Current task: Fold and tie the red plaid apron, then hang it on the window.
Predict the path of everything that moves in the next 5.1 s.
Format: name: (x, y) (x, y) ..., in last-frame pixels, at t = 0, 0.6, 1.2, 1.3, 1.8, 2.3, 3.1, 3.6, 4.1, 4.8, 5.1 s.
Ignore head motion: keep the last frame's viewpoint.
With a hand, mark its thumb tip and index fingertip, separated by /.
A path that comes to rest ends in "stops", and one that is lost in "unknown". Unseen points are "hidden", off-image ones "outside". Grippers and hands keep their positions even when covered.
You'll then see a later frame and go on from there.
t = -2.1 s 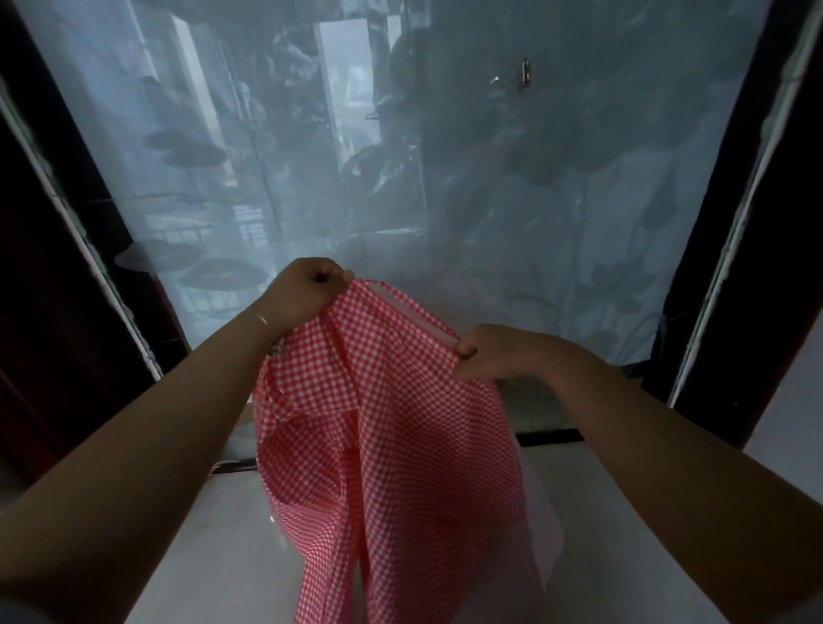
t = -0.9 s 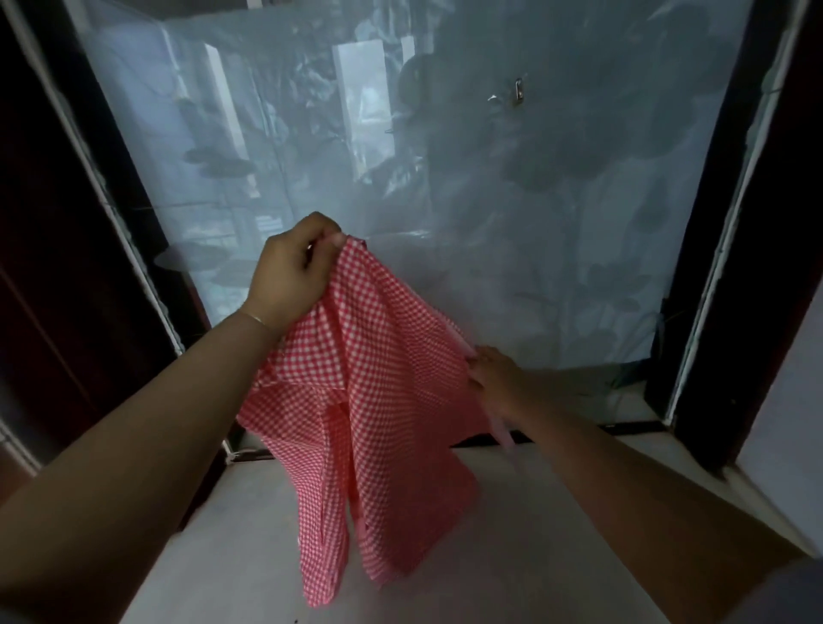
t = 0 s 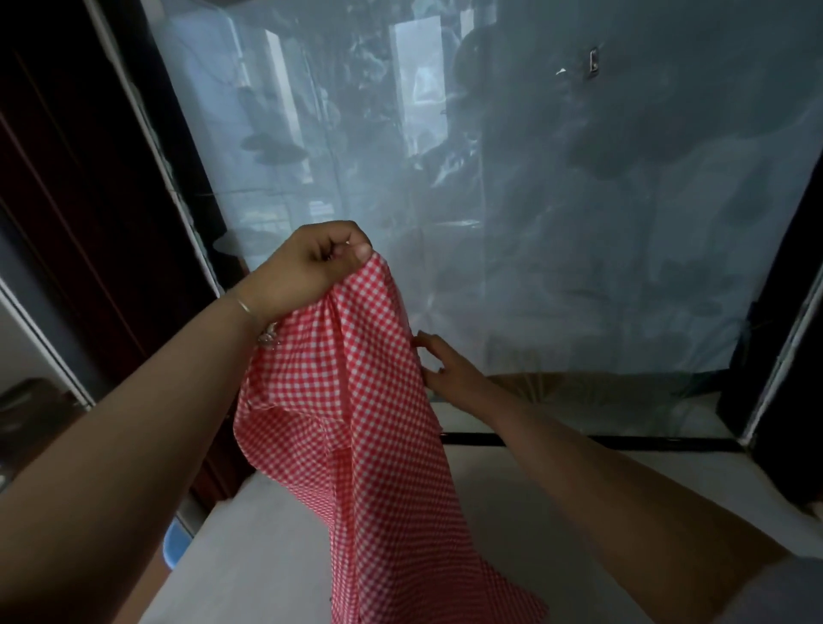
red plaid apron: (366, 457) (337, 437) (353, 435) (355, 437) (387, 408) (404, 415) (392, 444) (460, 488) (513, 567) (496, 570) (500, 571)
left hand: (370, 248)/(375, 266) (344, 255)/(347, 273) (305, 248)/(307, 264) (284, 238)/(287, 251) (263, 251)/(261, 260) (278, 259)/(277, 269) unknown
right hand: (404, 354)/(403, 335) (367, 284)/(346, 310) (369, 358)/(372, 360) (384, 384)/(385, 378) (430, 339)/(451, 360) (455, 339)/(466, 350) (515, 414)/(527, 416) (597, 428)/(593, 408) (608, 481)/(623, 496) (614, 506)/(625, 508) (638, 502)/(643, 505)

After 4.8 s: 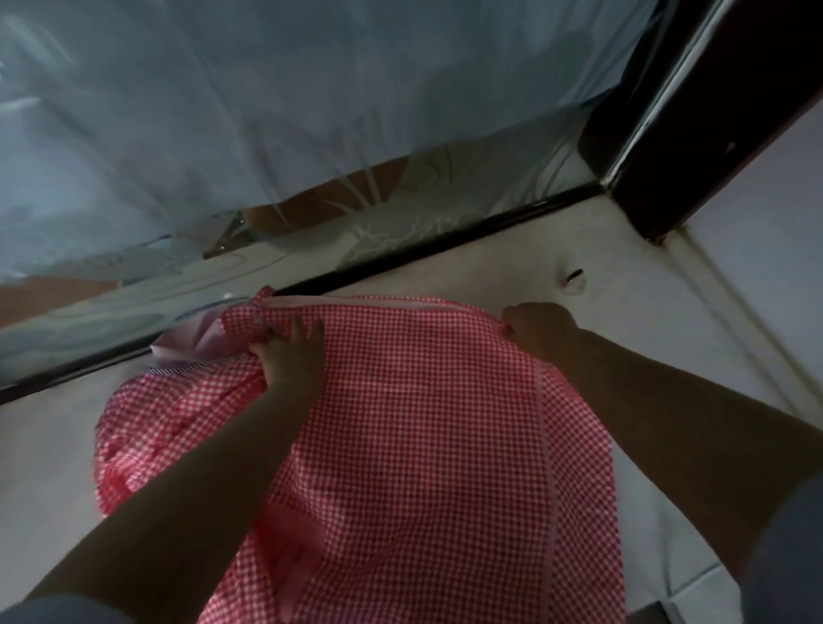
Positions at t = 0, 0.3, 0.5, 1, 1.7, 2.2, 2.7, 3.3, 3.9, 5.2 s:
red plaid apron: (379, 463) (383, 456) (379, 447) (375, 451) (359, 407) (341, 394) (328, 418) (357, 438) (359, 433) (308, 443)
left hand: (325, 352)/(313, 312) (295, 331)/(287, 297) (336, 331)/(329, 296) (308, 339)/(302, 341) (378, 390)/(374, 354) (402, 490)/(403, 446) (373, 515)/(378, 476) (301, 552)/(283, 511) (151, 499)/(142, 484) (63, 476)/(91, 489)
right hand: (497, 327)/(508, 322) (520, 308)/(523, 307) (522, 308)/(521, 305) (511, 307)/(510, 305) (454, 311)/(472, 269) (564, 452)/(612, 453) (564, 501)/(583, 512) (425, 493)/(430, 473) (292, 495)/(302, 477) (183, 453)/(250, 391)

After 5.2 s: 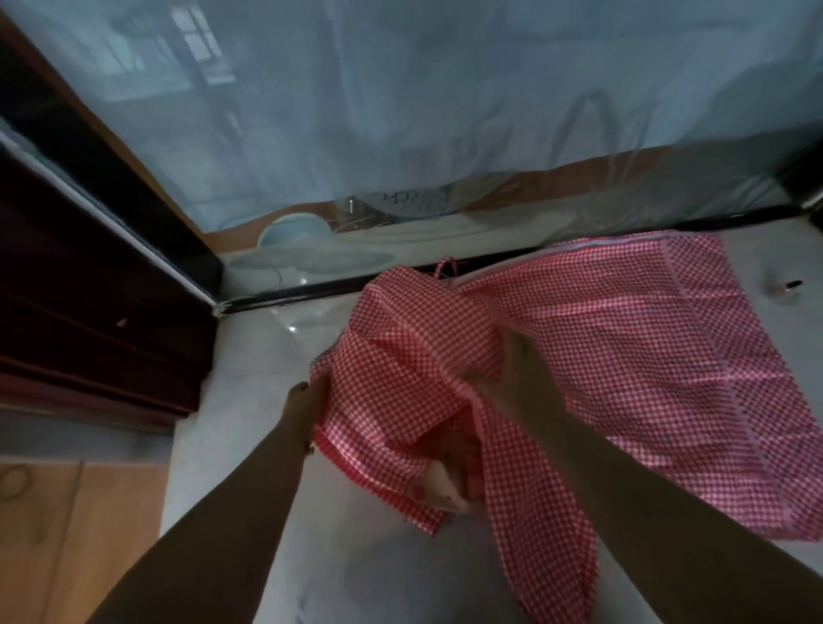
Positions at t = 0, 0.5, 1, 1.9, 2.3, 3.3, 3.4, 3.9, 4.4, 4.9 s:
red plaid apron: (553, 380) (536, 390) (542, 367) (537, 402) (554, 389) (504, 403) (498, 405) (495, 404) (496, 395) (487, 397)
left hand: (325, 370)/(326, 390) (307, 367)/(292, 366) (306, 407)/(285, 430) (443, 411)/(443, 390) (317, 410)/(330, 413) (188, 359)/(253, 368) (233, 357)/(261, 371) (206, 390)/(183, 380) (219, 375)/(208, 372) (343, 393)/(331, 365)
right hand: (462, 361)/(500, 326) (501, 348)/(482, 347) (452, 348)/(459, 358) (443, 361)/(441, 366) (511, 347)/(495, 343) (320, 453)/(324, 456) (354, 431)/(370, 443) (444, 453)/(457, 425) (487, 486)/(478, 461) (479, 416)/(502, 367)

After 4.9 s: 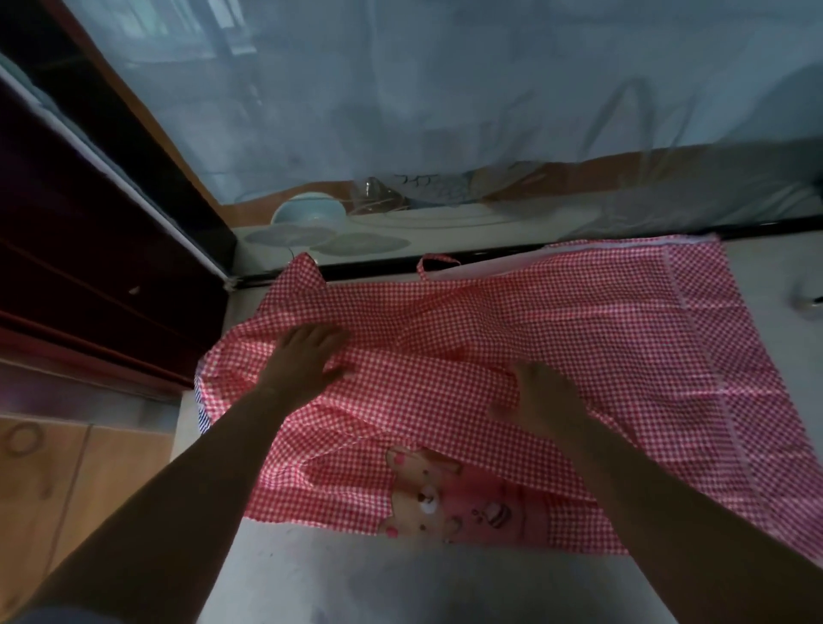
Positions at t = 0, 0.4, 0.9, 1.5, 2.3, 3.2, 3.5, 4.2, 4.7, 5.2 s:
red plaid apron: (495, 392) (505, 385) (512, 392) (494, 382) (484, 376) (499, 381) (504, 380) (517, 481) (491, 433) (495, 425)
left hand: (350, 376)/(340, 347) (333, 338)/(328, 337) (322, 372)/(326, 335) (312, 308)/(300, 285) (309, 288)/(288, 255) (380, 535)/(400, 476) (355, 512)/(366, 484) (324, 509)/(323, 500) (324, 395)/(324, 388) (459, 387)/(462, 355)
right hand: (485, 411)/(512, 362) (497, 488)/(503, 421) (543, 349)/(542, 351) (510, 318)/(507, 325) (461, 281)/(467, 252) (518, 556)/(484, 494) (533, 510)/(501, 476) (619, 516)/(623, 510) (547, 399)/(549, 372) (542, 344)/(533, 329)

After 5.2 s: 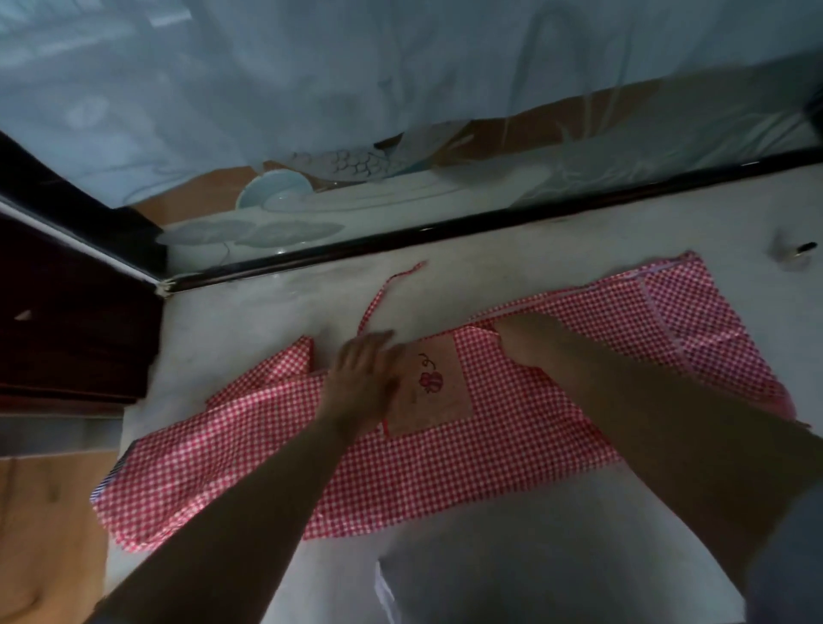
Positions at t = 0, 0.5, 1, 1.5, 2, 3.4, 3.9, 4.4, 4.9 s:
red plaid apron: (444, 418) (453, 421) (464, 412) (464, 414) (474, 419) (536, 398) (509, 393) (481, 385) (484, 376)
left hand: (400, 384)/(402, 348) (474, 400)/(450, 344) (480, 402)/(457, 342) (477, 402)/(456, 345) (490, 403)/(477, 339) (322, 413)/(304, 399) (253, 387)/(295, 400) (199, 389)/(230, 393) (304, 407)/(311, 395)
right hand: (494, 326)/(486, 309) (550, 348)/(548, 338) (659, 286)/(670, 246) (643, 370)/(647, 349) (501, 346)/(491, 315) (408, 377)/(397, 366) (396, 355)/(396, 348) (405, 322)/(410, 320) (407, 319)/(414, 321)

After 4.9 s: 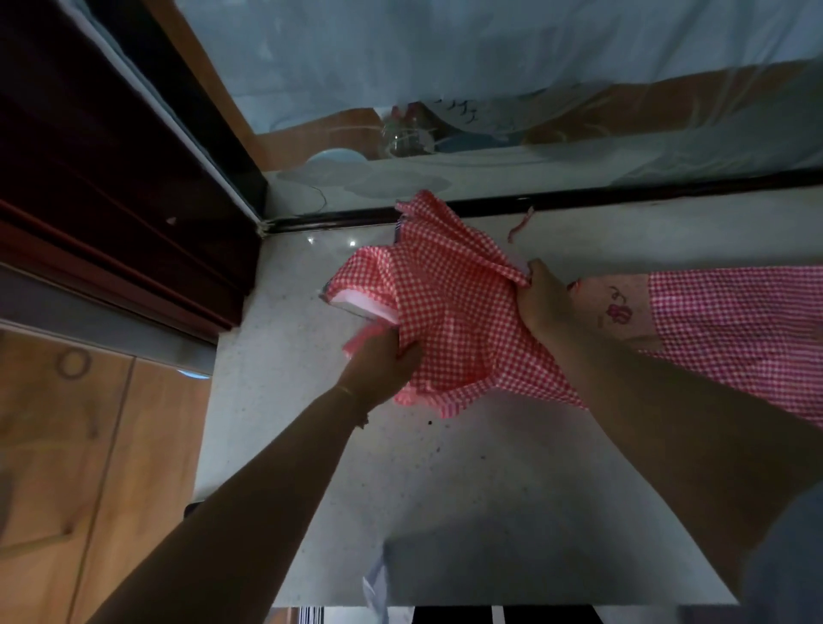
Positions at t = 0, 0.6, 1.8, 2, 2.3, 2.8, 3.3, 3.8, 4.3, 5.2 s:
red plaid apron: (598, 328) (592, 356) (566, 383) (567, 382) (561, 393) (548, 384) (543, 384) (569, 384) (580, 361) (610, 355)
left hand: (422, 337)/(419, 331) (430, 378)/(422, 375) unknown
right hand: (515, 272)/(516, 277) (456, 362)/(487, 379) (556, 470)/(562, 461) (549, 425)/(567, 410) (526, 384)/(541, 328) (511, 368)/(523, 338) (522, 444)/(544, 434) (596, 427)/(604, 431) (520, 400)/(581, 348) (692, 332)/(684, 342)

